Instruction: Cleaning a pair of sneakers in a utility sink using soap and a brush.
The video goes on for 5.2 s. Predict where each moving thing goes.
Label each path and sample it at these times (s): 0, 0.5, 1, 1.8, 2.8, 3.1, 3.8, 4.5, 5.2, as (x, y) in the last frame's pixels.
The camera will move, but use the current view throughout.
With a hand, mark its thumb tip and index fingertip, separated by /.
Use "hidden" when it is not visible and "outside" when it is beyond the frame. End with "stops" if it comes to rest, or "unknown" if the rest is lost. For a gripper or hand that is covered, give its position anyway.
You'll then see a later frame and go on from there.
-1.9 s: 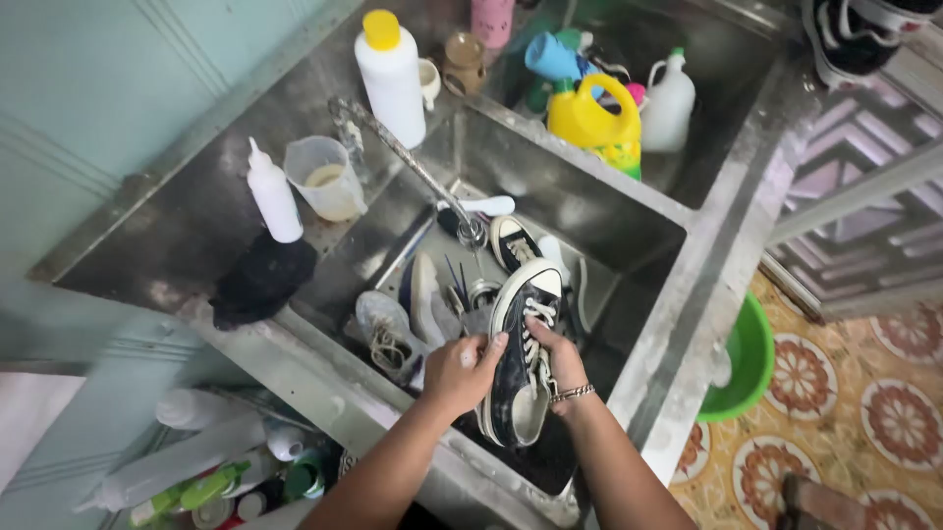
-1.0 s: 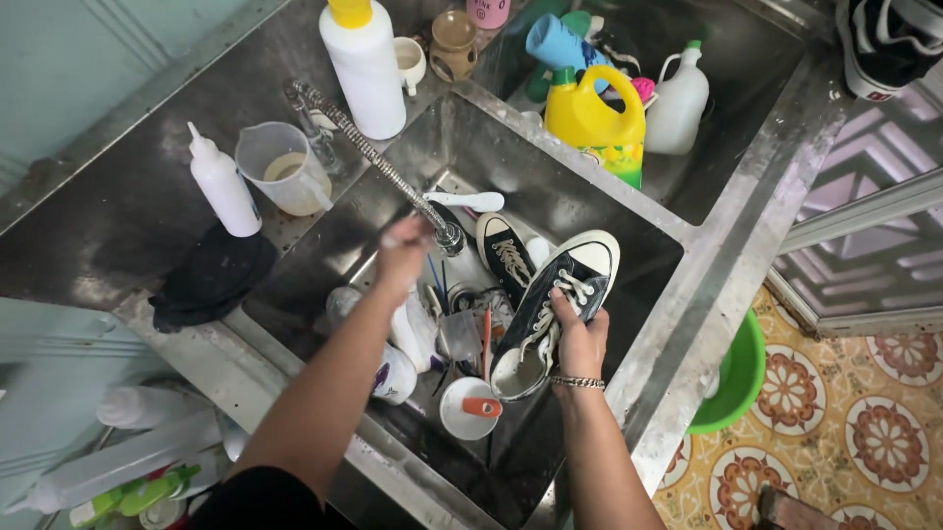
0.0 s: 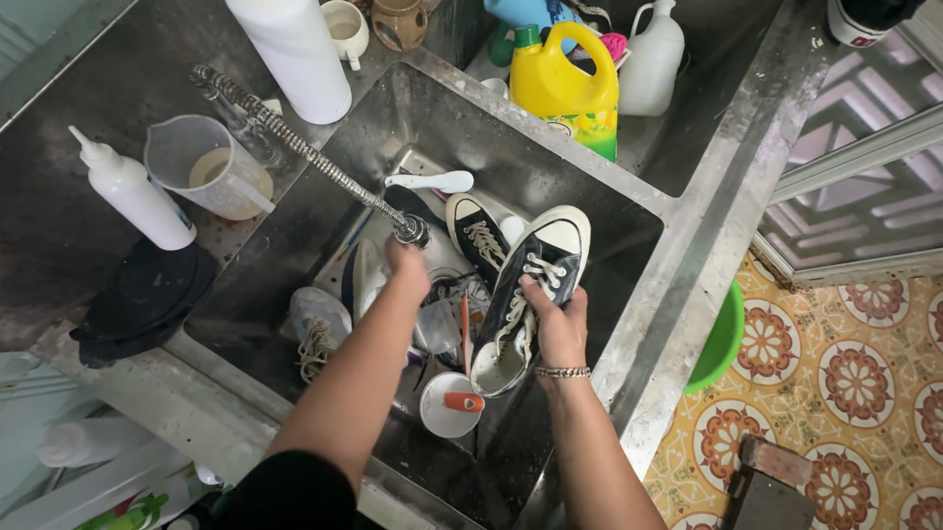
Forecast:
black sneaker with white toe cap: (530, 297) (498, 303) (478, 297) (479, 291) (503, 255) (515, 246) (540, 235) (561, 238) (575, 261)
flexible metal faucet hose with spray head: (312, 155) (335, 151) (322, 146) (325, 153) (335, 160) (333, 165) (336, 172) (349, 174) (359, 174)
left hand: (395, 209)/(412, 219) (428, 229)/(449, 204) (445, 228)/(456, 202) (441, 234)/(451, 205) (446, 236)/(457, 210) (443, 241)/(456, 218) (441, 245)/(456, 228) (447, 243)/(457, 227) (450, 245)/(463, 218)
right hand: (530, 280)/(547, 280) (491, 294)/(498, 284) (467, 283)/(469, 273) (469, 278)/(479, 264) (501, 245)/(508, 236) (517, 235)/(522, 227) (543, 226)/(545, 217) (578, 225)/(579, 218) (553, 255)/(586, 240)

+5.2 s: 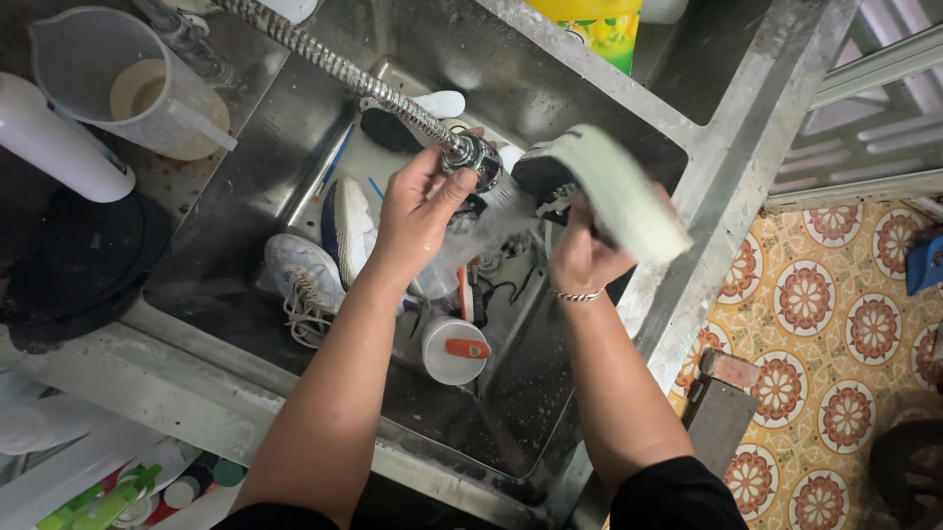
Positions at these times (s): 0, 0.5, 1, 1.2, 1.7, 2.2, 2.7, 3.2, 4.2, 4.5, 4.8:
black sneaker with white toe cap: (607, 188) (611, 209) (558, 160) (540, 157) (506, 151) (451, 155) (448, 151) (459, 152) (446, 149) (440, 156) (443, 159)
flexible metal faucet hose with spray head: (351, 75) (357, 74) (345, 76) (339, 68) (277, 43) stops
left hand: (470, 173)/(478, 137) (489, 181)/(478, 128) (489, 215)/(464, 124) (451, 203)/(449, 112) (435, 177)/(431, 173) (437, 191)/(446, 204) (409, 167)/(425, 191) (448, 170)/(452, 171) (428, 172)/(424, 161) (406, 164)/(410, 175) (414, 174)/(414, 169)
right hand: (581, 182)/(622, 164) (596, 193)/(640, 180) (545, 166)/(550, 153) (518, 171)/(531, 157) (497, 164)/(512, 148) (439, 185)/(472, 145) (442, 184)/(472, 140) (450, 181)/(476, 144) (440, 184)/(471, 142) (427, 198)/(467, 144) (437, 196)/(477, 150)

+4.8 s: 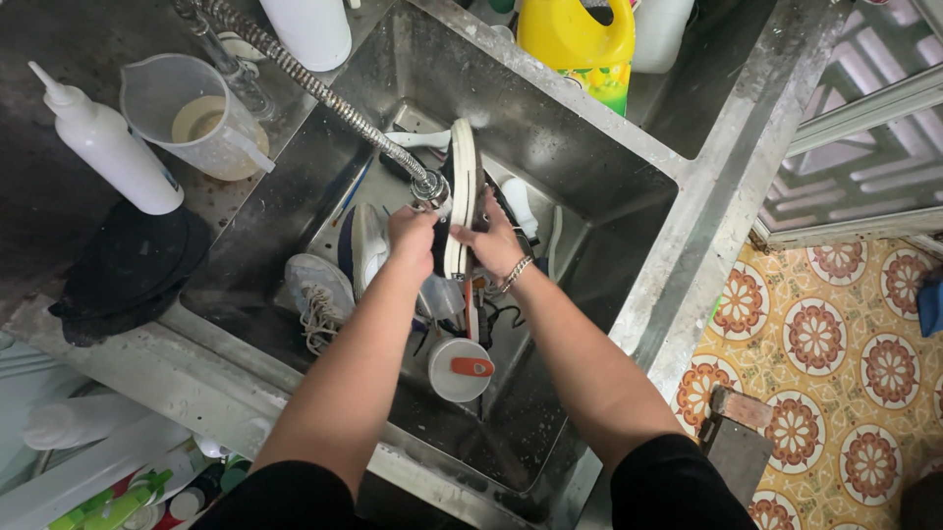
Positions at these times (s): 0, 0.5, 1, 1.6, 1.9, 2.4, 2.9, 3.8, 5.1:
black sneaker with white toe cap: (461, 197) (448, 209) (457, 214) (432, 221) (433, 213) (430, 212) (441, 210) (427, 208) (452, 201)
left hand: (435, 211)/(435, 206) (425, 204)/(422, 207) (442, 217)/(438, 201) (458, 257)/(445, 257) (429, 283)/(439, 261) (406, 248)/(408, 236) (433, 240)/(428, 226) (366, 223)/(409, 228) (390, 211)/(421, 213)
right hand: (456, 230)/(493, 190) (441, 250)/(480, 200) (458, 253)/(461, 206) (449, 209)/(424, 228) (450, 195)/(423, 211) (455, 196)/(437, 199) (466, 198)/(432, 205) (424, 261)/(470, 192) (451, 211)/(486, 190)

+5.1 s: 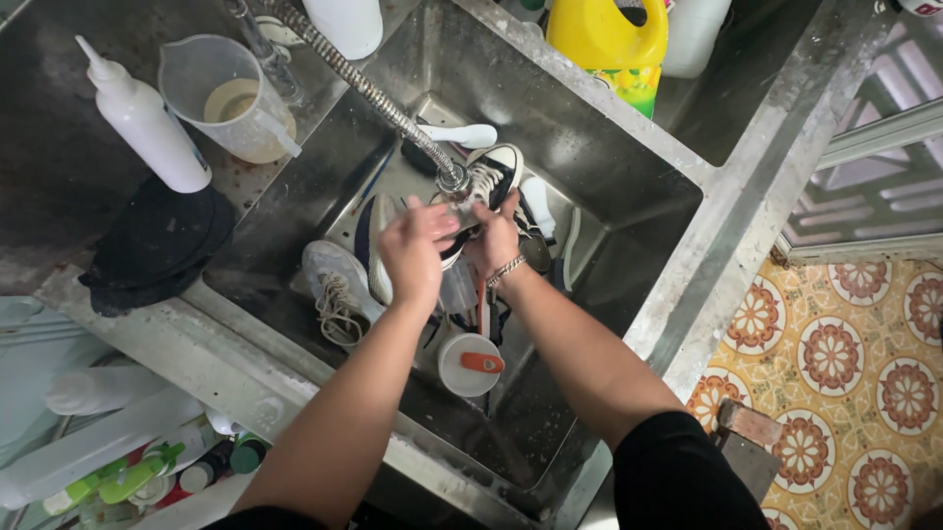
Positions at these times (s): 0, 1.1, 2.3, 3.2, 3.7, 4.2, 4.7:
black sneaker with white toe cap: (477, 194) (491, 184) (528, 186) (627, 268) (573, 236) (528, 229) (507, 230)
flexible metal faucet hose with spray head: (364, 87) (364, 87) (364, 87) (364, 87) (394, 69) stops
left hand: (418, 200)/(446, 204) (430, 215)/(431, 223) (461, 238)/(475, 211) (449, 195)/(452, 219) (496, 183)/(494, 144) stops
right hand: (476, 204)/(511, 186) (480, 208)/(494, 191) (521, 215)/(529, 181) (567, 268)/(661, 253) (569, 249)/(584, 225) (525, 230)/(529, 214) (496, 228)/(503, 215)

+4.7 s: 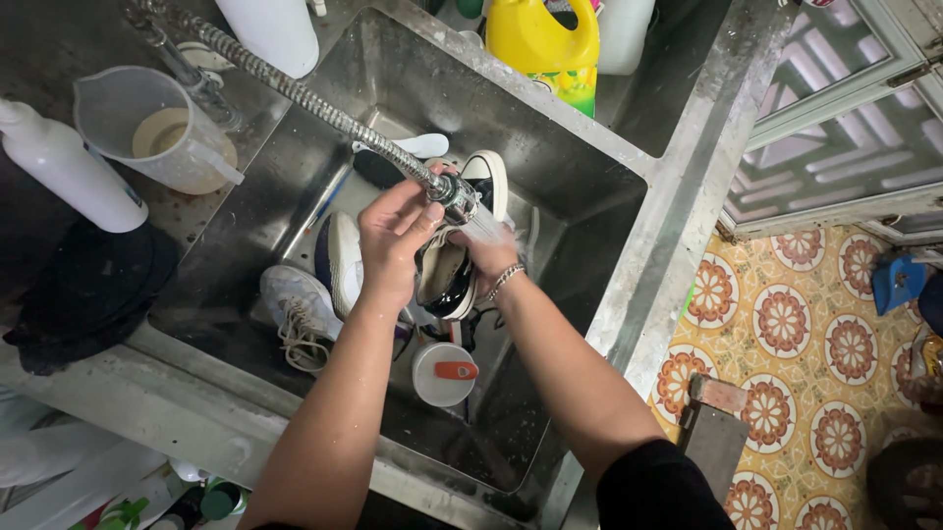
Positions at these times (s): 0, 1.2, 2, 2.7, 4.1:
black sneaker with white toe cap: (464, 240) (483, 235) (483, 236) (480, 227) (474, 234)
right hand: (453, 240)/(458, 226) (499, 214)/(482, 209) (498, 214)/(482, 209) (490, 216)/(476, 207) (485, 236)/(469, 227)

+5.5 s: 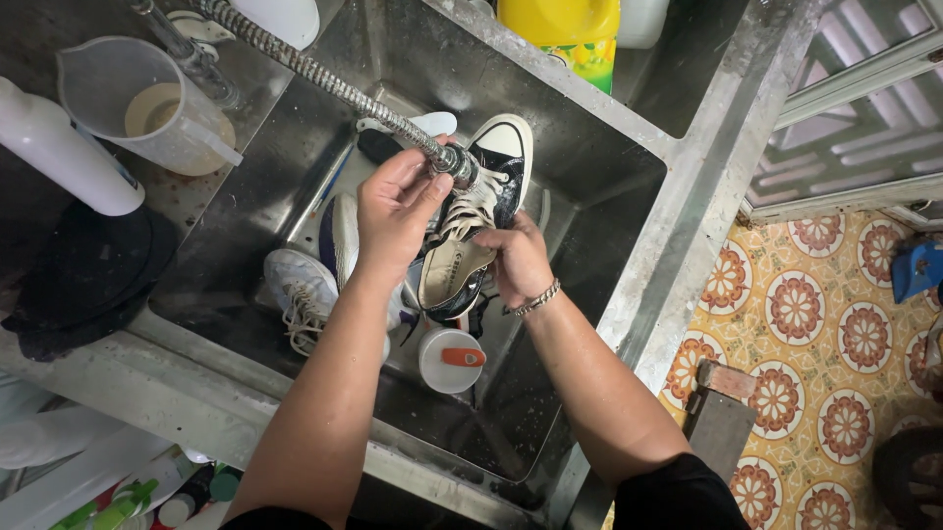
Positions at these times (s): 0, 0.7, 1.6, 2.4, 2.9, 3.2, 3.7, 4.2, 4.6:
black sneaker with white toe cap: (474, 216) (467, 225) (492, 197) (412, 273) (501, 318) (744, 351) (672, 271) hidden hidden
flexible metal faucet hose with spray head: (330, 81) (331, 89) (306, 82) (317, 77) stops
left hand: (449, 180)/(446, 140) (447, 181)/(438, 143) (442, 191)/(433, 152) (408, 236)/(430, 208) (471, 299)/(447, 244) (455, 291)/(440, 269) (264, 93)/(254, 70) (271, 115)/(237, 76) (283, 82)/(245, 14)
right hand: (479, 234)/(477, 206) (475, 242)/(473, 224) (493, 226)/(490, 203) (450, 281)/(443, 252) (556, 374)/(532, 327) (752, 386)/(732, 375) (695, 301)/(670, 291) (570, 247)/(581, 220) (491, 242)/(492, 237)

